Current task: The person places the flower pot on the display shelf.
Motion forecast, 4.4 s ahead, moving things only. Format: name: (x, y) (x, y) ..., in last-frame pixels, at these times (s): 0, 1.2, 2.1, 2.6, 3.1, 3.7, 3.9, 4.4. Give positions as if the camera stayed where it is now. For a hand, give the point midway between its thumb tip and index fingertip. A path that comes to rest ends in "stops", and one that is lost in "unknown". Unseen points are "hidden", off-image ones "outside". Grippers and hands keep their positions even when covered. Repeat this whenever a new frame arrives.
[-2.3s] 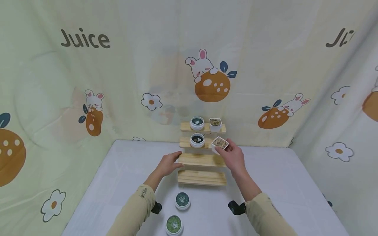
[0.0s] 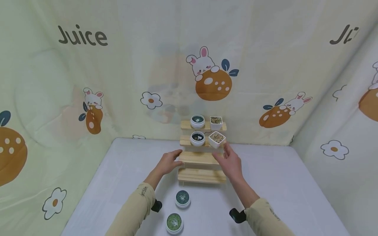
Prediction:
right hand: (225, 146) (198, 173) (192, 186) (191, 190) (190, 191) stops

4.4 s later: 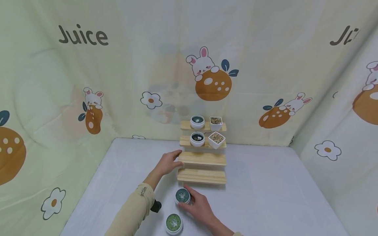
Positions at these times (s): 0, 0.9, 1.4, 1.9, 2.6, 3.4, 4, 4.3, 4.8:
round white pot with teal top: (183, 197) (188, 184) (191, 175) (195, 167) (197, 158) stops
right hand: (187, 191) (193, 178) (196, 171) (201, 162) (203, 155) (201, 153) (202, 152) (203, 153) (206, 160)

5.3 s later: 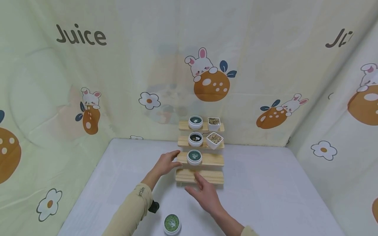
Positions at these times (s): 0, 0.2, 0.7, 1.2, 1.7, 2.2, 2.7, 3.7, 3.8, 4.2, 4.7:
round white pot with green top: (172, 224) (172, 224) (172, 224) (172, 224) (172, 224) (172, 224) (173, 221) (195, 185) (198, 183) (206, 174) hidden
right hand: (196, 176) (192, 182) (184, 197) (180, 212) (178, 217) (177, 217) (178, 214) (201, 180) (203, 178) (211, 170) unknown

